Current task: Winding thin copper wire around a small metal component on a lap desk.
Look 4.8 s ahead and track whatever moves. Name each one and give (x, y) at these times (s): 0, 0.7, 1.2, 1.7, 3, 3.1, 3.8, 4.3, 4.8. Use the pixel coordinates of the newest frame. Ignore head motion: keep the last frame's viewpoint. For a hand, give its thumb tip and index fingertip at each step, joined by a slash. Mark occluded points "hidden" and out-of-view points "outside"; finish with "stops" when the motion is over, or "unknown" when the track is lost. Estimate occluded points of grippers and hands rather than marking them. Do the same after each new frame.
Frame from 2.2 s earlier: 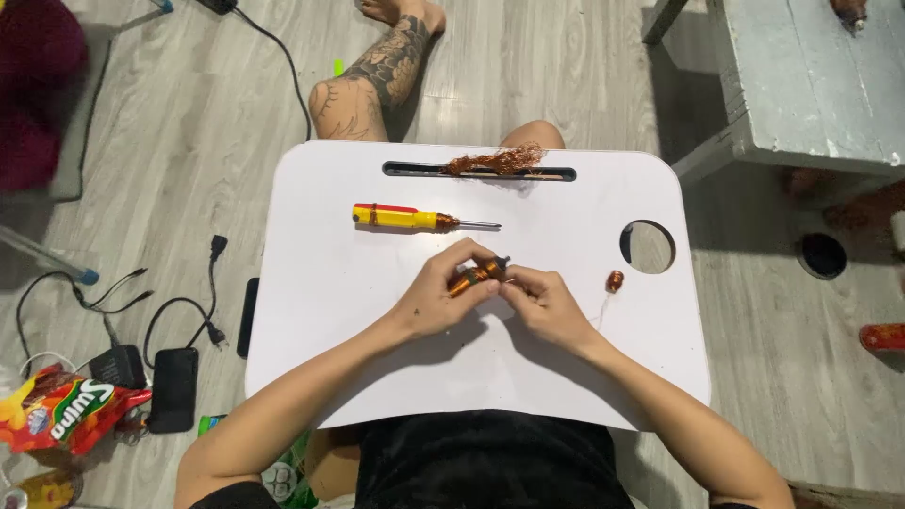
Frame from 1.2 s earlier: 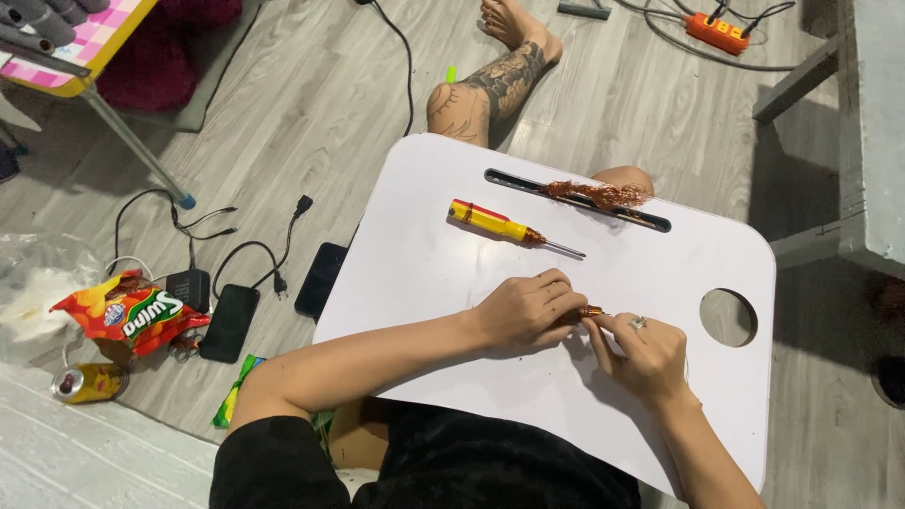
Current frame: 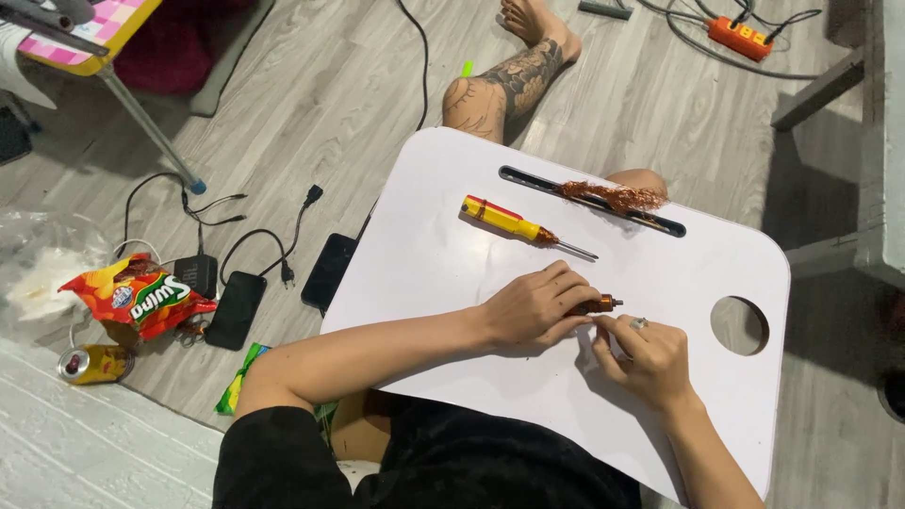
small metal motor armature with copper windings: (590, 304) (586, 292) (586, 316) (583, 315) (585, 304) (585, 304) (584, 296) (583, 292) (581, 285)
left hand: (592, 318)/(599, 296) (592, 306)/(597, 285) (592, 325)/(608, 305) (579, 320)/(594, 300) (580, 312)/(594, 292) (579, 312)/(594, 294) (582, 308)/(592, 286) (581, 303)/(591, 282) (580, 294)/(588, 272)
right hand: (603, 324)/(601, 326) (605, 306)/(602, 317) (608, 307)/(600, 302) (612, 306)/(617, 319) (601, 309)/(601, 320) (600, 309)/(600, 320) (594, 313)/(595, 319) (599, 314)/(594, 316) (604, 307)/(593, 310)

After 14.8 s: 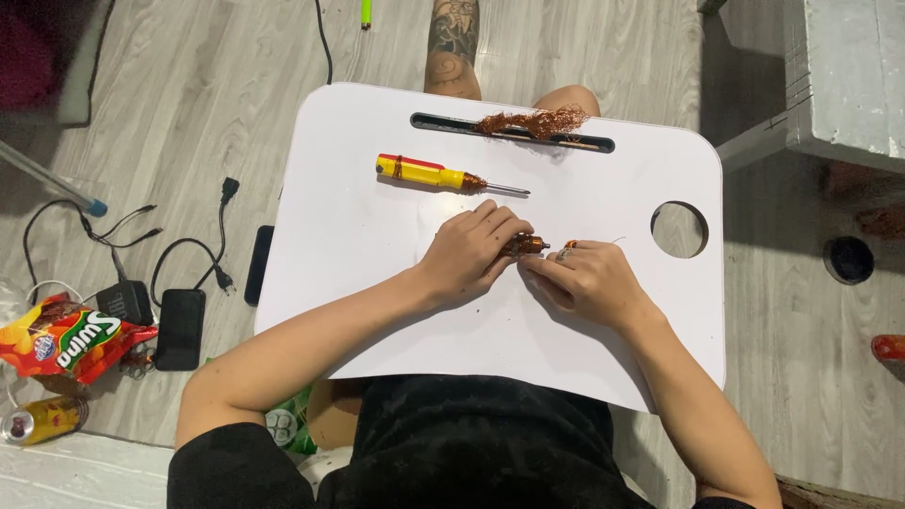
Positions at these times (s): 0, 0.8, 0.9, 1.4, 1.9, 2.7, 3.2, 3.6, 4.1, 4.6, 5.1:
small metal motor armature with copper windings: (520, 245) (521, 245) (521, 245) (521, 246) (521, 245) (516, 224) (524, 250) (530, 270) (529, 257) (517, 233) (518, 258)
left hand: (518, 251)/(527, 228) (517, 252)/(527, 231) (516, 252)/(528, 231) (517, 251)/(528, 236) (517, 250)/(528, 235) (521, 233)/(525, 214) (529, 257)/(537, 238) (530, 278)/(544, 258) (529, 268)/(543, 250) (519, 249)/(533, 228) (527, 272)/(534, 251)
right hand: (535, 267)/(532, 265) (535, 267)/(529, 265) (534, 268)/(527, 264) (536, 265)/(530, 263) (536, 264)/(530, 262) (557, 246)/(528, 242) (558, 238)/(542, 237) (557, 241)/(571, 253) (549, 243)/(573, 269) (552, 248)/(544, 245) (550, 259)/(543, 263)

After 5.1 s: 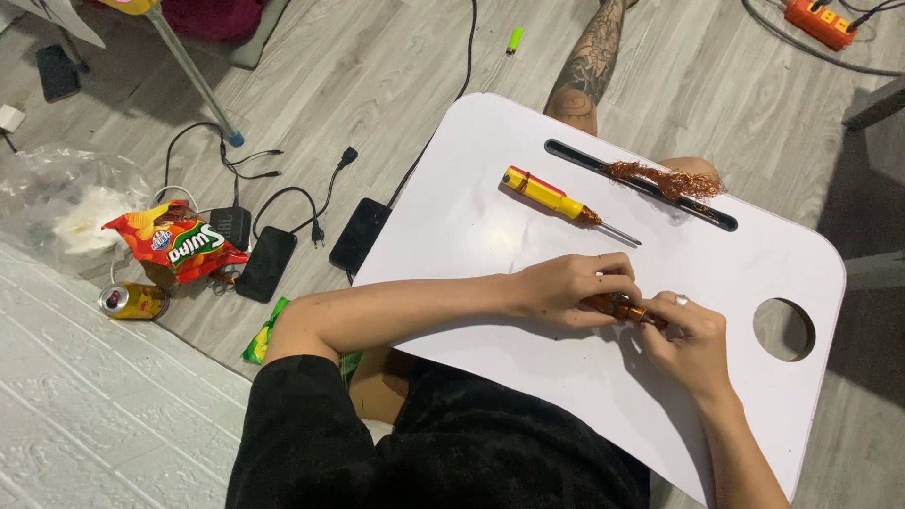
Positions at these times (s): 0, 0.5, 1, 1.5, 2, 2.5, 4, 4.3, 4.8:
small metal motor armature with copper windings: (612, 304) (616, 310) (618, 304) (619, 306) (622, 308) (617, 305) (618, 288) stops
small coil of thin copper wire: hidden hidden hidden hidden (664, 309) (656, 324) (640, 287) (655, 307) (659, 298)
left hand: (621, 319)/(638, 301) (620, 325)/(640, 307) (621, 324)/(640, 295) (624, 323)/(633, 300) (622, 324)/(640, 292) (617, 314)/(638, 292) (615, 293)/(617, 283) (623, 298)/(621, 286) (630, 300)/(631, 279)
right hand: (641, 315)/(635, 316) (651, 297)/(644, 297) (652, 310)/(648, 299) (649, 307)/(648, 299) (650, 297)/(647, 303) (631, 306)/(638, 308) (618, 299)/(620, 292) (628, 298)/(640, 299) (646, 295)/(652, 286)

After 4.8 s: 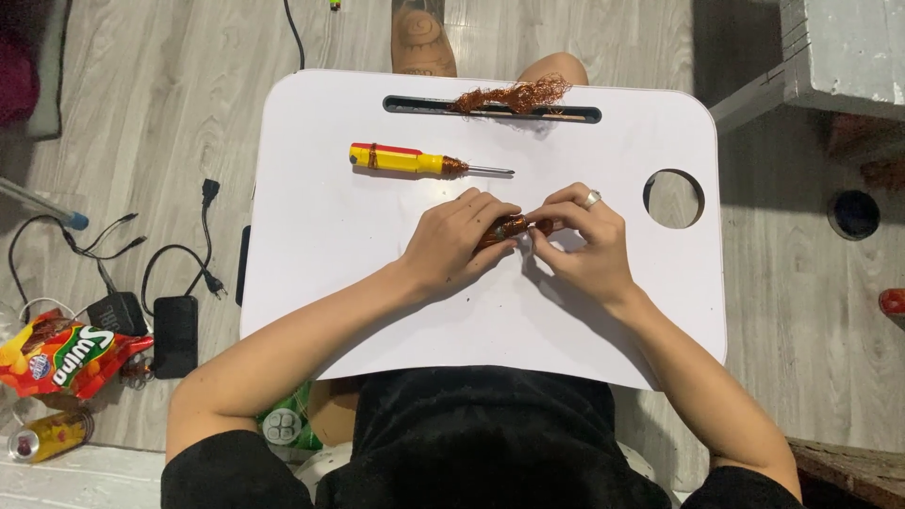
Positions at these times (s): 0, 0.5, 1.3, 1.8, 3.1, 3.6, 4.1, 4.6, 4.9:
small metal motor armature with copper windings: (503, 229) (499, 232) (506, 235) (504, 228) (502, 227) (502, 224) (493, 219) (493, 222) (484, 227)
left hand: (517, 239)/(513, 216) (516, 239)/(515, 219) (510, 242)/(517, 226) (510, 233)/(516, 217) (509, 230)/(513, 219) (508, 227)/(516, 217) (504, 228)/(511, 217) (506, 233)/(520, 223) (504, 234)/(502, 233)
right hand: (532, 227)/(531, 218) (524, 235)/(527, 233) (529, 224)/(534, 216) (534, 227)/(529, 210) (534, 245)/(523, 234) (539, 238)/(531, 230) (531, 239)/(523, 236) (523, 246)/(520, 250) (526, 233)/(517, 245)

